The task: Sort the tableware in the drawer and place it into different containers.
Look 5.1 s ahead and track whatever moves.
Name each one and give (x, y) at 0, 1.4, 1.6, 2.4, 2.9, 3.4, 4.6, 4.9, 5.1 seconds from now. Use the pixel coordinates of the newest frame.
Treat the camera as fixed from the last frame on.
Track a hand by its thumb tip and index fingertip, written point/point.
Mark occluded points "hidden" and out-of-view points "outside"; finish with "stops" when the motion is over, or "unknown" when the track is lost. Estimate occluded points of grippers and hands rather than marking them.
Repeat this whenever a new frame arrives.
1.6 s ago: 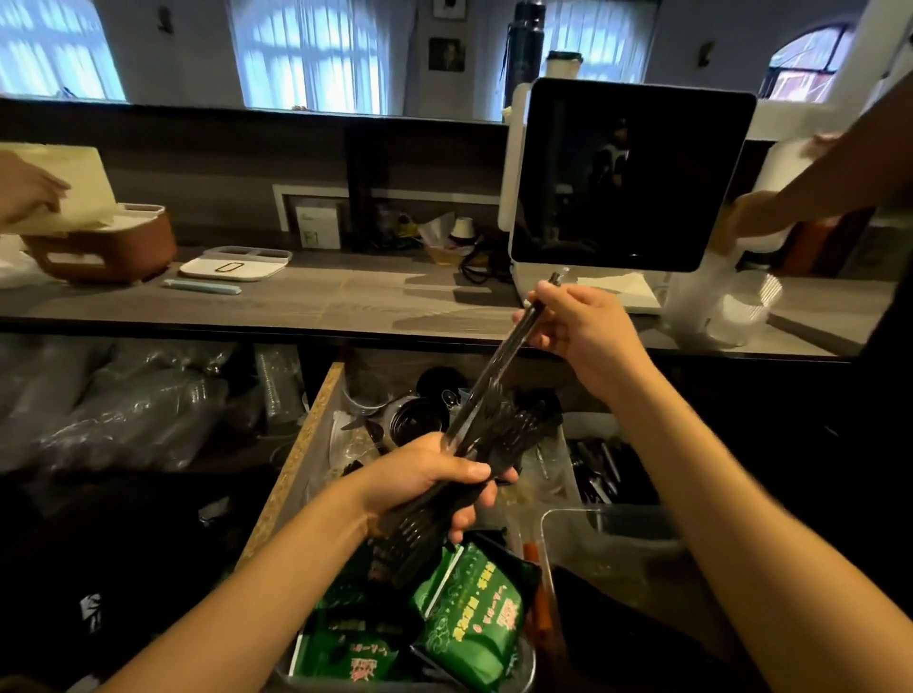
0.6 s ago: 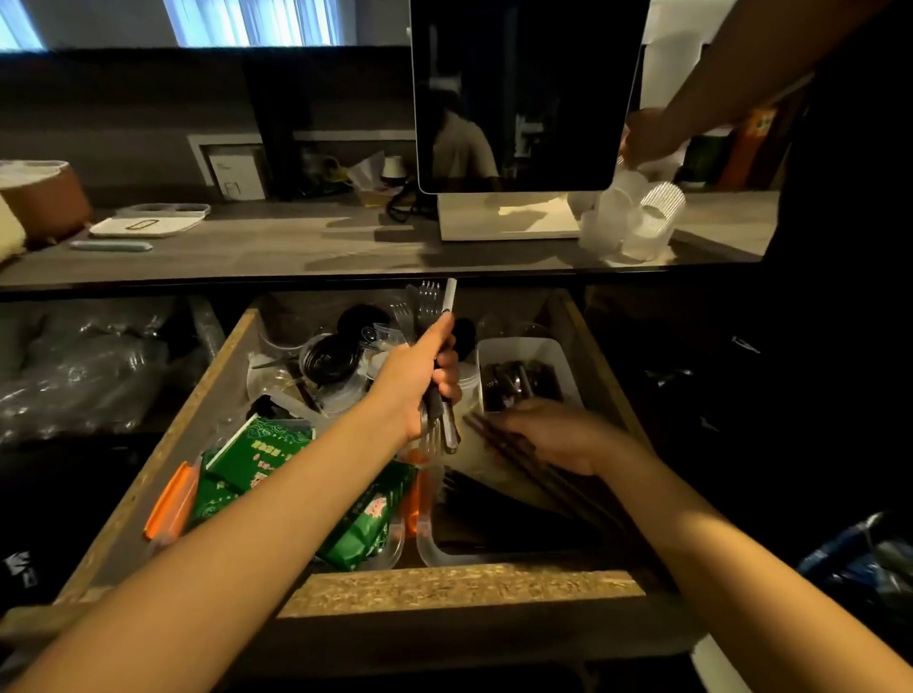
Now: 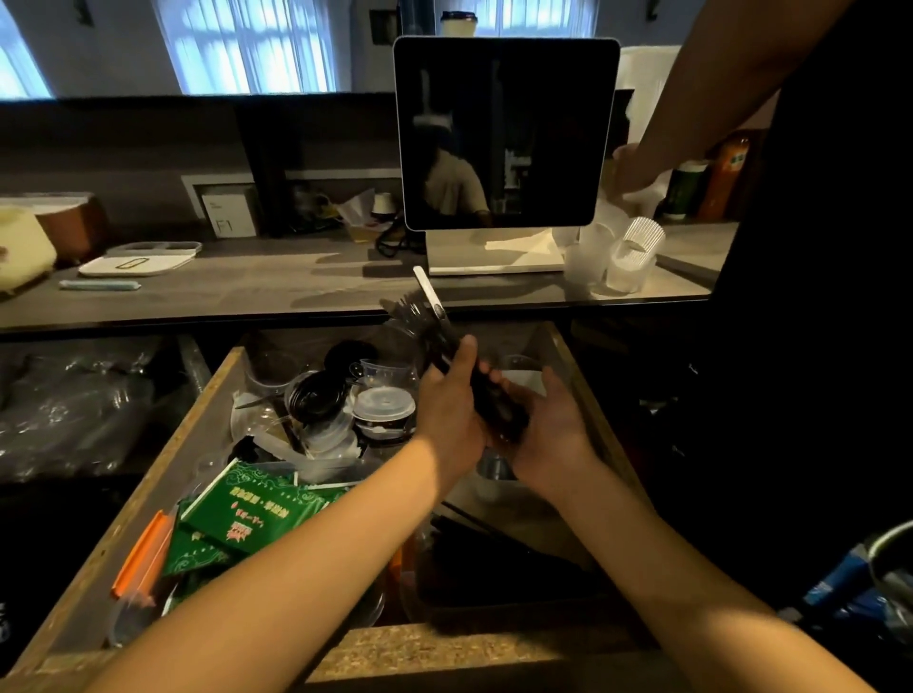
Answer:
bunch of plastic cutlery: (459, 357) (522, 377) (509, 422) stops
single wrapped black straw: hidden hidden hidden hidden (380, 362) (285, 352) (325, 400) (397, 403) (415, 391)
black plastic fork: hidden hidden hidden hidden hidden (344, 405) (501, 380) hidden hidden
left hand: (475, 343)/(476, 355) (462, 339)/(486, 371) (464, 348)/(477, 376) (316, 371)/(323, 385) (302, 390)/(313, 399) (301, 324)/(335, 343) (314, 377)/(335, 370) (379, 378)/(379, 373) (414, 367)/(410, 355)
right hand: (535, 365)/(484, 378) (509, 334)/(509, 331) (488, 396)/(495, 395) (364, 402)/(396, 408) (398, 389)/(404, 393) (314, 388)/(312, 401) (502, 382)/(497, 372) (449, 355)/(432, 369) (424, 396)/(409, 417)

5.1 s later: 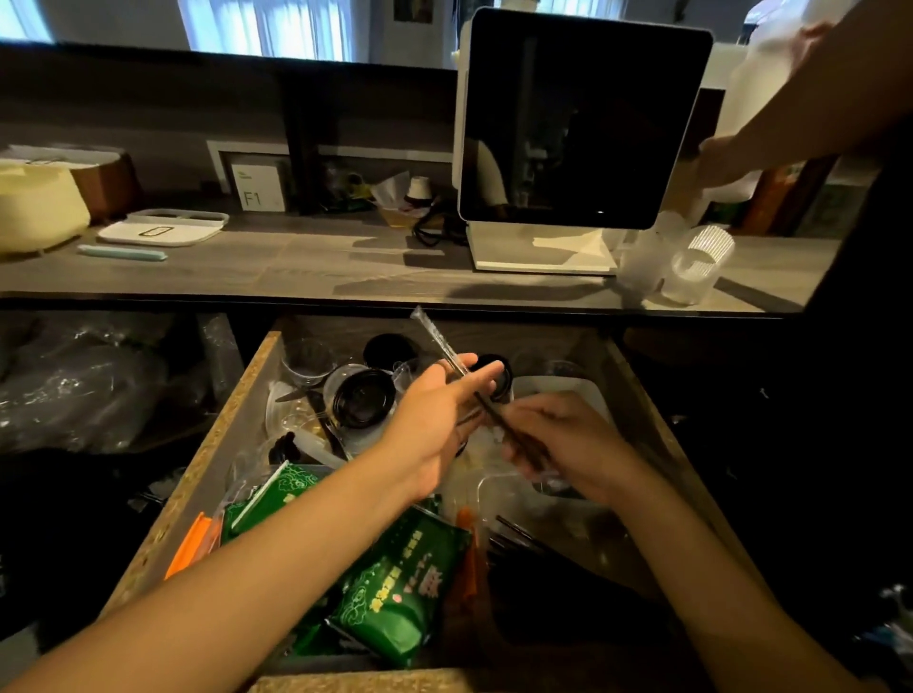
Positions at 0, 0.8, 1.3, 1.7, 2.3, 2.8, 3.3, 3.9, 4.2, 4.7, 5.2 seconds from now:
single wrapped black straw: (482, 397) (543, 545) hidden hidden hidden hidden hidden hidden hidden hidden hidden
bunch of plastic knives and forks: hidden hidden hidden hidden (244, 408) (239, 382) (246, 371) (254, 386) (227, 389) (245, 391) (256, 370)
black cup lid: (364, 399) (364, 399) (364, 399) (364, 399) (347, 396) (322, 377) (329, 382) (409, 376) (402, 369) (391, 358) (425, 376)
left hand: (494, 375)/(487, 360) (430, 355)/(454, 372) (364, 347)/(384, 360) (333, 322)/(359, 338) (220, 358)/(249, 364) (239, 361)/(269, 372) (254, 357)/(290, 372) (236, 353)/(267, 362) (228, 361)/(252, 358) (242, 362)/(281, 363) (251, 341)/(283, 332)
right hand: (504, 407)/(487, 430) (488, 387)/(483, 394) (494, 396)/(498, 395) (422, 349)/(423, 379) (333, 408)/(348, 427) (315, 405)/(325, 411) (332, 375)/(359, 365) (411, 353)/(419, 365) (334, 355)/(349, 344) (371, 320)/(363, 316) (298, 379)/(282, 377)

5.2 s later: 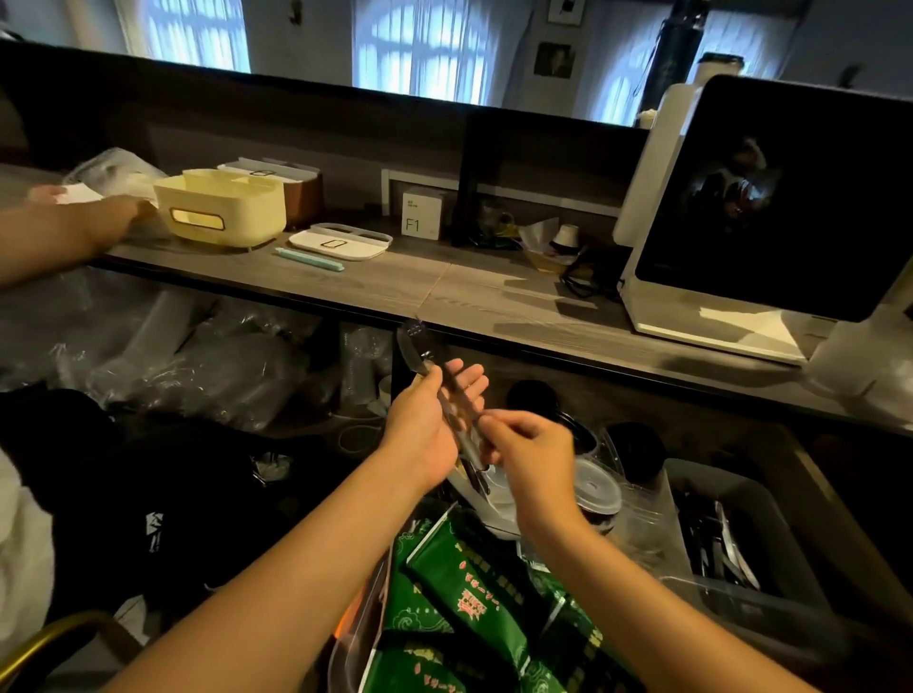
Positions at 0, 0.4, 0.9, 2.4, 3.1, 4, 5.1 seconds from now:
bunch of plastic knives and forks: (442, 403) (387, 425) (391, 413) (469, 419) (555, 444) (480, 425) (481, 401)
few black plastic utensils: hidden hidden (465, 467) (604, 440) (623, 457) (698, 452) (632, 432)
translucent cup lid: hidden hidden hidden (571, 483) (587, 503) (531, 469) (508, 485)
left hand: (440, 372)/(468, 368) (391, 395)/(406, 397) (397, 400)/(413, 398) (478, 403)/(495, 415) (608, 447)/(586, 472) (494, 451)/(498, 475) (500, 394)/(506, 425)
right hand: (483, 422)/(473, 418) (482, 428)/(478, 443) (438, 418)/(461, 452) (596, 449)/(603, 474) (616, 446)/(609, 455) (687, 425)/(678, 428) (619, 434)/(603, 439)

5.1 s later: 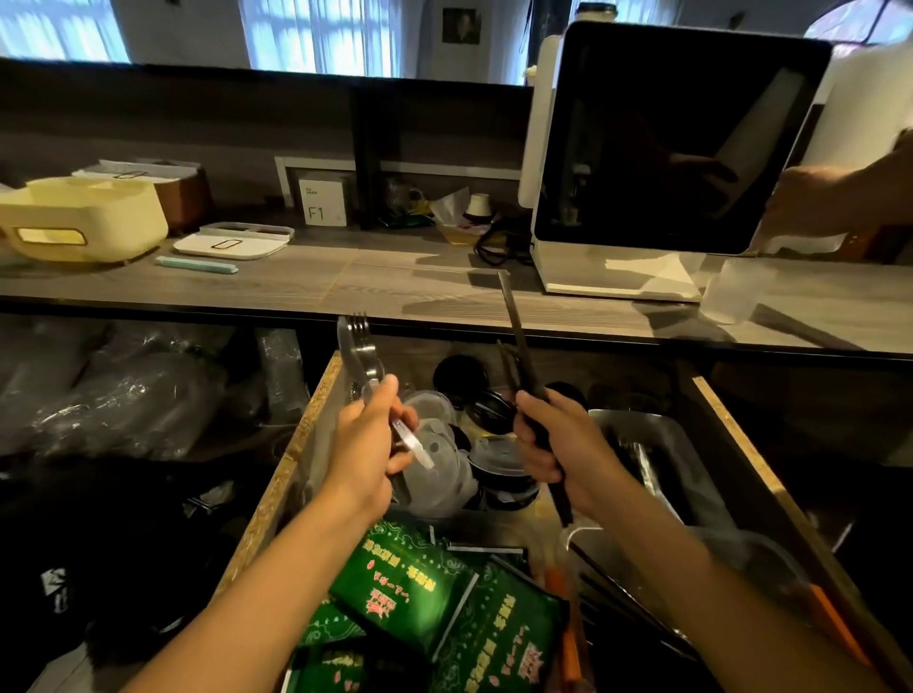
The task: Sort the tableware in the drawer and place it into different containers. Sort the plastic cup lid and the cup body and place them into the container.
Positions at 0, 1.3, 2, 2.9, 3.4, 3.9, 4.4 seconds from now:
bunch of plastic knives and forks: (371, 389) (344, 402) (435, 420) (554, 417) (680, 417) (633, 480) (633, 480)
few black plastic utensils: (531, 393) (398, 433) hidden hidden hidden hidden hidden
left hand: (393, 378)/(400, 410) (329, 343)/(339, 368) (472, 394)/(481, 413) (567, 454)/(577, 493) (628, 438)/(657, 494) (642, 398)/(640, 426) (505, 347)/(526, 365)
right hand: (518, 398)/(505, 405) (443, 423)/(423, 453) (494, 374)/(449, 393) (550, 353)/(561, 370) (677, 397)/(684, 403) (664, 429)/(666, 444) (567, 378)/(563, 383)

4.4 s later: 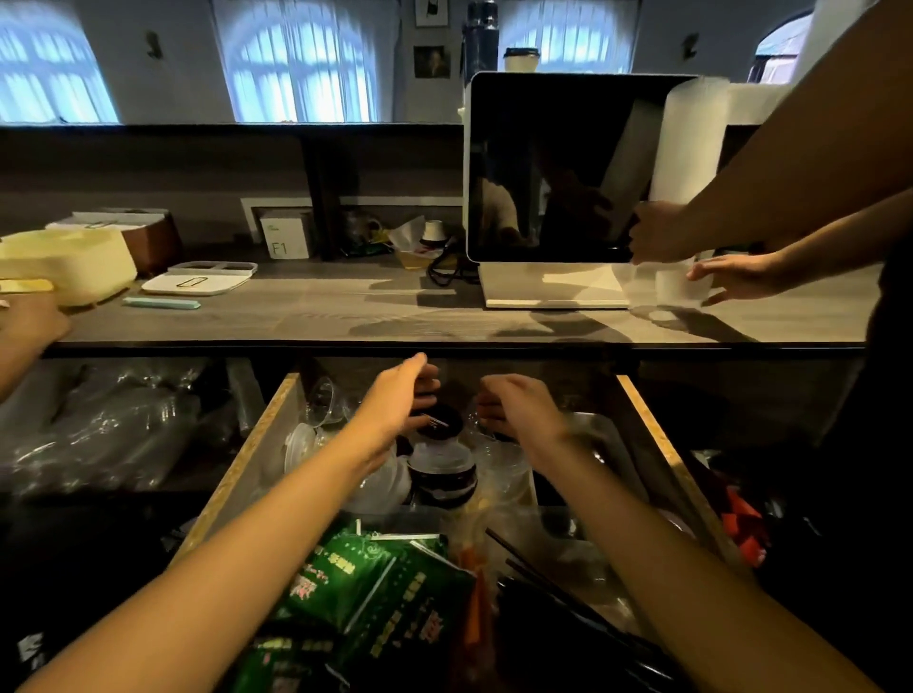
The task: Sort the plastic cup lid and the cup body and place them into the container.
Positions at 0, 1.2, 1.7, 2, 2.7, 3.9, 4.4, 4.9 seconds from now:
translucent cup lid: (374, 483) (357, 482) (338, 420) (328, 421) (381, 446) (310, 437) (314, 433) (384, 460)
frosted white cup lid: (441, 457) (429, 455) (433, 433) (429, 424) (378, 448) (304, 437) (309, 433) hidden
translucent cup lid: hidden hidden (372, 490) (372, 490) (372, 490) (383, 493) (413, 417) (378, 456)
left hand: (421, 358)/(444, 373) (353, 445)/(356, 459) (311, 402)/(323, 403) (308, 390)/(312, 393) (356, 407)/(362, 408) (264, 396)/(326, 396) (291, 392)/(328, 387) (359, 421)/(413, 429)
right hand: (482, 382)/(476, 387) (408, 476)/(409, 447) (424, 419)/(421, 418) (437, 389)/(434, 389) (393, 424)/(378, 426) (400, 488)/(405, 462) (451, 406)/(442, 400) (412, 418)/(411, 395)

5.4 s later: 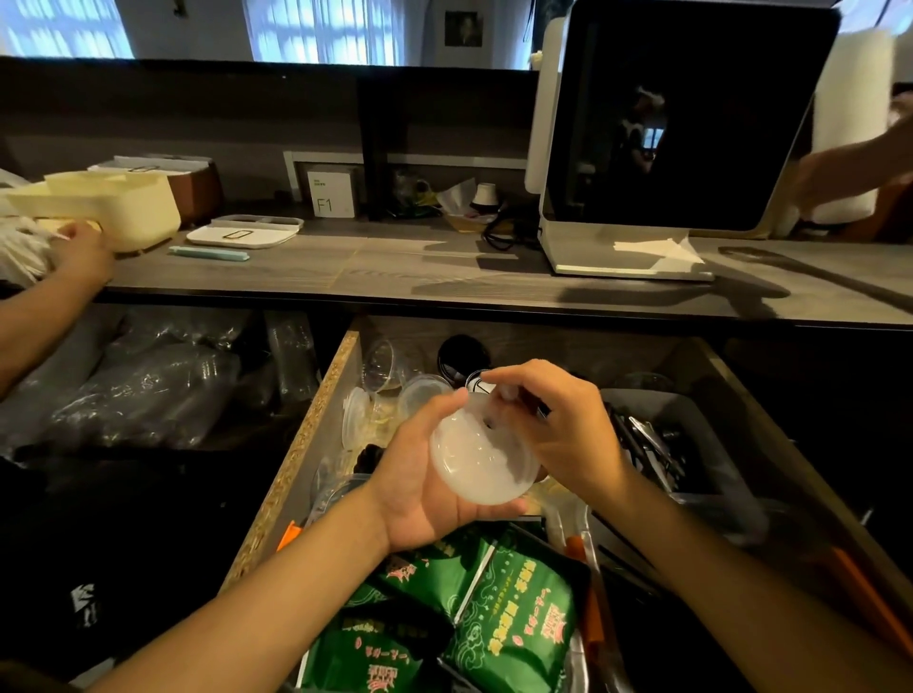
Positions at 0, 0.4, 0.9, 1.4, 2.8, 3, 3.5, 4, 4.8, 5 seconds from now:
translucent cup lid: (482, 454) (474, 417) (473, 420) (367, 375) (408, 394) (388, 388) (337, 363) (337, 374) (392, 380) (406, 398)
translucent cup lid: (484, 451) (474, 414) (470, 419) (363, 374) (406, 394) (384, 388) (331, 363) (331, 372) (388, 380) (403, 398)
translucent cup lid: (435, 434) (435, 434) (435, 434) (435, 434) (406, 394) (388, 388) (336, 363) (336, 373) (392, 380) (406, 398)
small clear plastic cup: (424, 399) (424, 399) (424, 399) (424, 399) (424, 399) (424, 399) (424, 399) (427, 398) (520, 388) (549, 392)
left hand: (475, 394)/(522, 413) (449, 391)/(471, 373) (471, 400)/(478, 391) (352, 375)/(350, 353) (132, 243)/(133, 222) (312, 362)/(330, 333) (324, 354)/(320, 329) (322, 361)/(322, 336) (375, 376)/(386, 329) (389, 404)/(397, 349)
right hand: (493, 397)/(483, 371) (503, 374)/(492, 386) (491, 385)/(474, 402) (459, 392)/(469, 394) (380, 434)/(382, 425) (386, 413)/(382, 393) (440, 363)/(435, 353) (443, 379)/(427, 377) (543, 398)/(525, 384) (572, 395)/(556, 394)

